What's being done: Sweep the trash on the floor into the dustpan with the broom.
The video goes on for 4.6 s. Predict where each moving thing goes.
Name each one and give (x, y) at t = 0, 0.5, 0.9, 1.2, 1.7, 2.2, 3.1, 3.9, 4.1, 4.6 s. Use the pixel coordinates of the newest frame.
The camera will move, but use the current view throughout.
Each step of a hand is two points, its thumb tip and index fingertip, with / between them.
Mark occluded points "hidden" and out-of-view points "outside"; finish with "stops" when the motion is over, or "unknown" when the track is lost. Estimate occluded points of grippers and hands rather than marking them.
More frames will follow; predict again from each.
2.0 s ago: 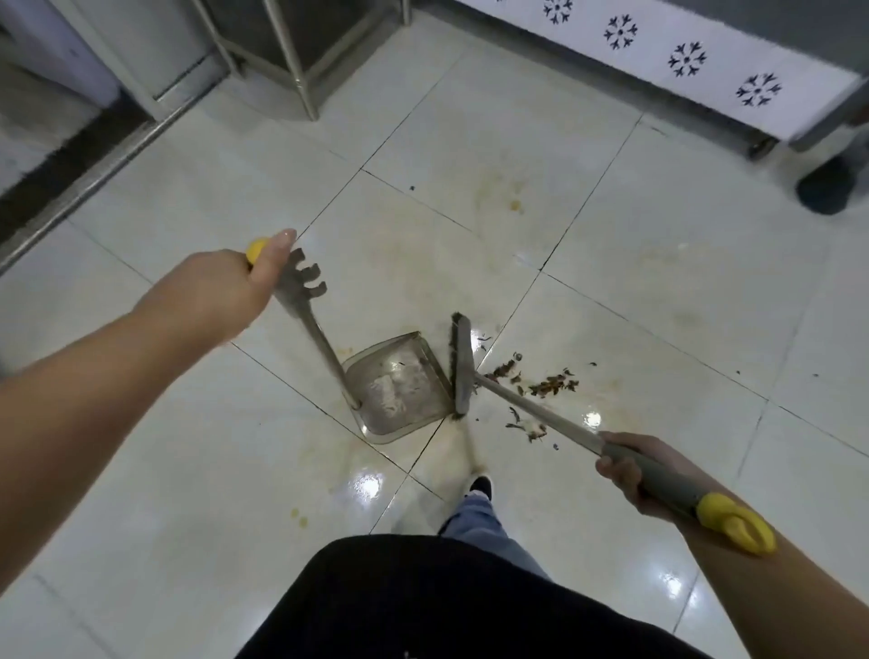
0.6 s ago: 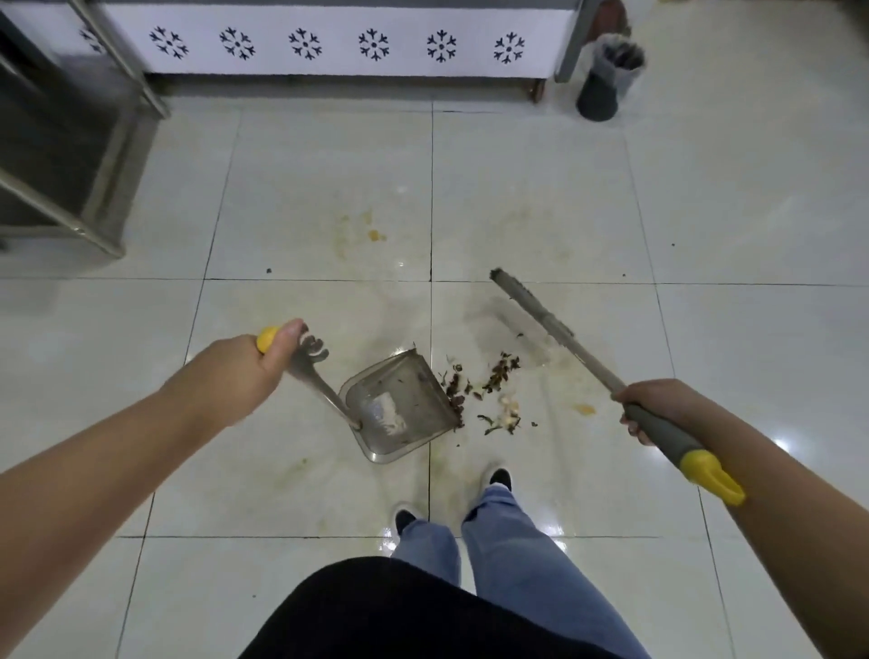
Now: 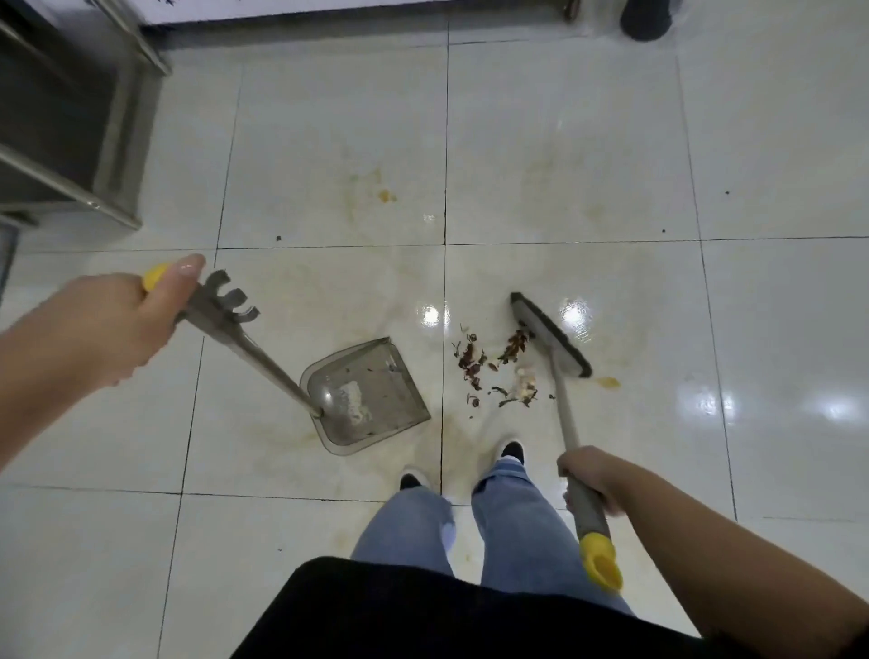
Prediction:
long-handled translucent gray dustpan: (353, 394) (226, 369) (242, 357) (263, 366) (285, 386) (298, 380) (340, 322) (282, 334) (271, 336) (263, 356)
gray broom with yellow handle tip: (565, 414) (561, 433) (478, 440) (481, 430) (509, 459) (468, 432) (529, 394) (440, 416) (471, 420) (393, 411)
pile of brown and white scraps: (497, 367) (497, 367) (480, 364) (473, 361) (470, 365) (467, 355) (435, 326) (310, 336) (303, 340) (293, 360)
left hand: (202, 268)/(143, 349) (261, 232)/(204, 293) (303, 249)/(242, 302) (323, 246)/(261, 304) (340, 249)/(278, 304) (346, 252)/(272, 307) (398, 168)/(323, 230) (312, 195)/(250, 247) (297, 208)/(239, 257) (293, 244)/(219, 289)
right hand: (565, 476)/(565, 477) (563, 485)/(561, 487) (463, 470)/(469, 468) (471, 445)/(486, 445) (503, 492)/(513, 488) (458, 444)/(466, 450) (505, 425)/(504, 423) (462, 468)/(468, 479) (481, 472)/(485, 478) (379, 448)/(384, 447)

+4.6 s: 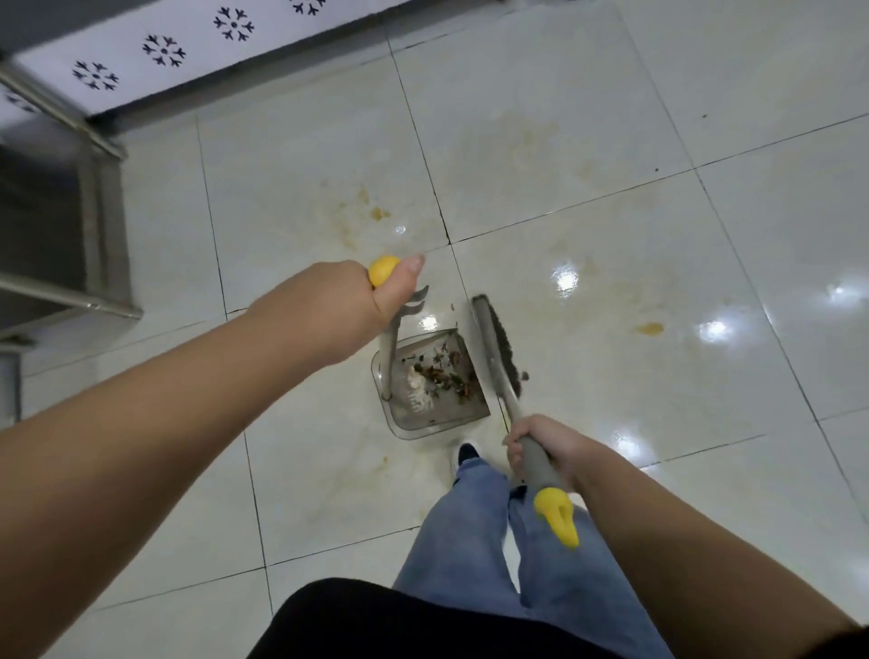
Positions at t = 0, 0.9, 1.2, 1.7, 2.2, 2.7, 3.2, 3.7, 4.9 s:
long-handled translucent gray dustpan: (418, 380) (427, 392) (475, 369) (509, 460) (558, 630) (556, 603) outside (516, 567) outside
gray broom with yellow handle tip: (512, 408) (595, 253) (561, 238) (567, 327) (600, 346) (574, 394) (529, 368) (503, 379) (597, 468)
pile of brown and white scraps: (439, 378) (439, 377) (480, 352) (519, 441) (566, 609) (563, 587) (562, 658) (520, 558) outside
left hand: (418, 256)/(352, 326) (257, 285)/(272, 388) (308, 299)/(331, 413) (358, 435)/(408, 523) (379, 590)/outside (412, 575)/outside outside (350, 614)/outside outside
right hand: (508, 450)/(521, 446) (625, 284)/(634, 274) (598, 276)/(593, 265) (608, 321)/(598, 312) (627, 354)/(637, 351) (615, 397)/(587, 372) (551, 367)/(554, 364) (547, 393)/(540, 396) (629, 453)/(610, 458)

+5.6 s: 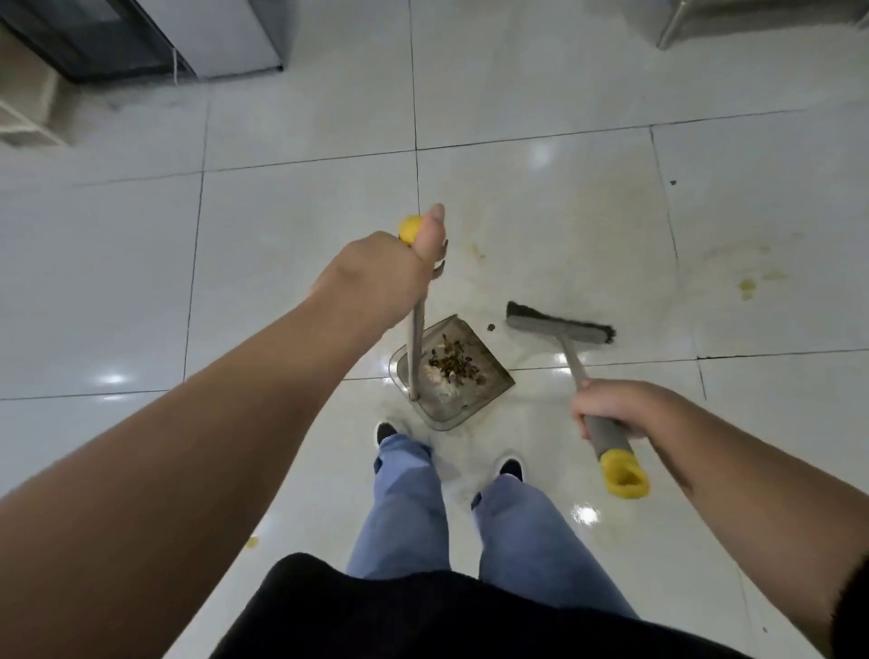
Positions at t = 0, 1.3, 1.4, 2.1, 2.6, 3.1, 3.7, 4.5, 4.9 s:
long-handled translucent gray dustpan: (437, 371) (328, 513) (325, 518) (300, 578) (334, 616) outside outside outside outside
gray broom with yellow handle tip: (578, 374) (506, 471) (542, 464) (459, 563) (467, 653) outside outside outside outside
pile of brown and white scraps: (455, 364) (343, 501) (342, 504) (318, 561) (351, 601) outside outside outside outside
left hand: (436, 212)/(402, 279) (268, 413)/(255, 474) (252, 417)/(242, 477) (258, 486)/(255, 541) (258, 508)/(258, 561) (319, 614)/outside outside outside outside
right hand: (586, 423)/(575, 413) (529, 501)/(513, 466) (576, 489)/(557, 453) (486, 620)/(486, 579) outside/(488, 631) outside outside outside outside

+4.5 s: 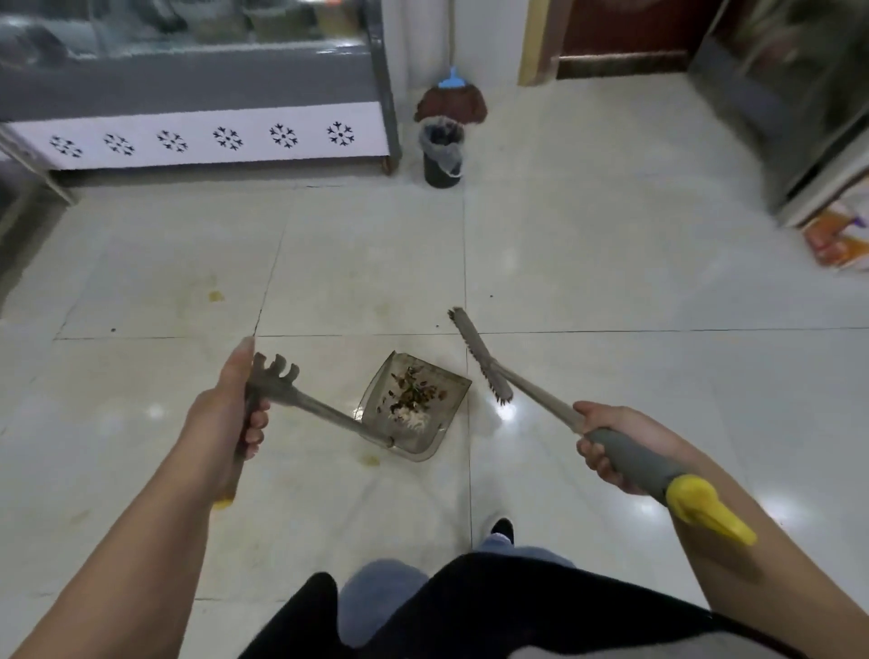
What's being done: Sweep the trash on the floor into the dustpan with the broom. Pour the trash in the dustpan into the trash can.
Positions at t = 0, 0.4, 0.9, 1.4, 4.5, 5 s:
long-handled translucent gray dustpan: (401, 410) (534, 264) (584, 70) (604, 7) hidden outside
gray broom with yellow handle tip: (557, 408) (644, 309) (676, 148) (673, 55) outside outside
pile of brown and white scraps: (413, 393) (534, 272) (582, 95) (597, 33) hidden outside
left hand: (248, 336)/(267, 400) (424, 188)/(435, 237) (525, 14)/(518, 72) outside/(547, 6) unknown
right hand: (574, 429)/(567, 421) (660, 321)/(649, 327) (684, 147)/(677, 166) (682, 52)/(674, 69) outside outside

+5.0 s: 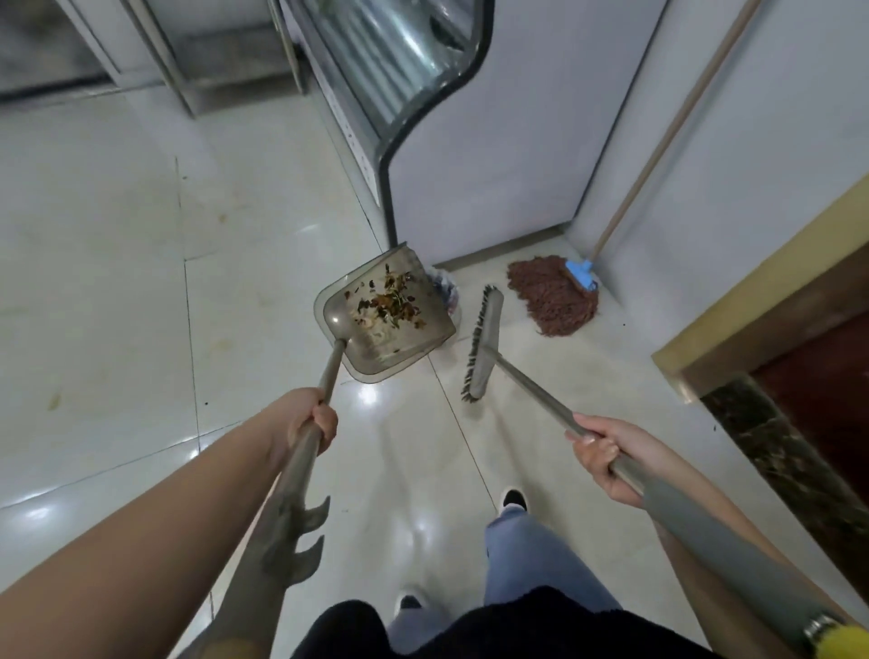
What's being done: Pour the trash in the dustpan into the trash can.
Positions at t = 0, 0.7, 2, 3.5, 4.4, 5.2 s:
long-handled translucent gray dustpan: (373, 318) (446, 210) (448, 194) (441, 224) (448, 223) (443, 217)
gray broom with yellow handle tip: (563, 414) (603, 282) (580, 213) (574, 221) (572, 208) (591, 195)
pile of brown and white scraps: (388, 304) (398, 268) (413, 300) (424, 342) stops
left hand: (325, 396)/(321, 402) (417, 266)/(435, 275) (435, 260)/(437, 276) (436, 308)/(435, 329) (443, 315)/(446, 334) (418, 306)/(422, 327)
right hand: (571, 413)/(583, 431) (612, 291)/(630, 293) (586, 218)/(599, 214) (576, 224)/(587, 221) (581, 212)/(595, 207) (601, 196)/(609, 195)

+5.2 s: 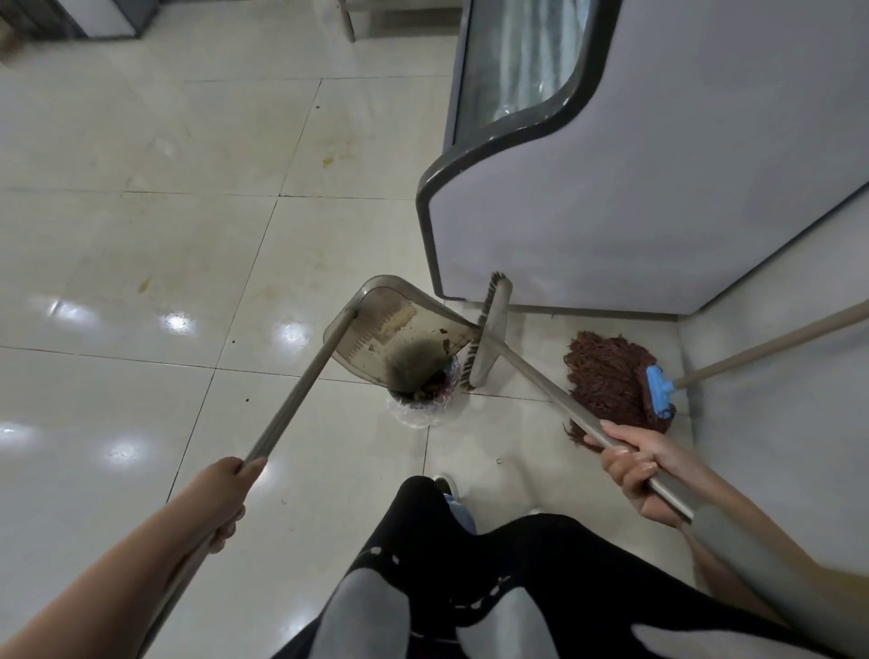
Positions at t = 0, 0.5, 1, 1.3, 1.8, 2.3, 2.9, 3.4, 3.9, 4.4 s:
long-handled translucent gray dustpan: (387, 333) (389, 341) (399, 365) (364, 385) (364, 391) (361, 403) (357, 404) (355, 410) (352, 391) (454, 431)
gray broom with yellow handle tip: (577, 413) (574, 459) (570, 516) (513, 604) (492, 575) (476, 568) (484, 571) (472, 613) outside outside
left hand: (260, 460)/(250, 488) (289, 444)/(281, 475) (299, 433)/(285, 467) (274, 438)/(258, 472) (280, 445)/(263, 480) (287, 448)/(265, 487) (284, 453)/(261, 496) (267, 461)/(246, 502) (228, 482)/(218, 522) (365, 486)/(343, 522)

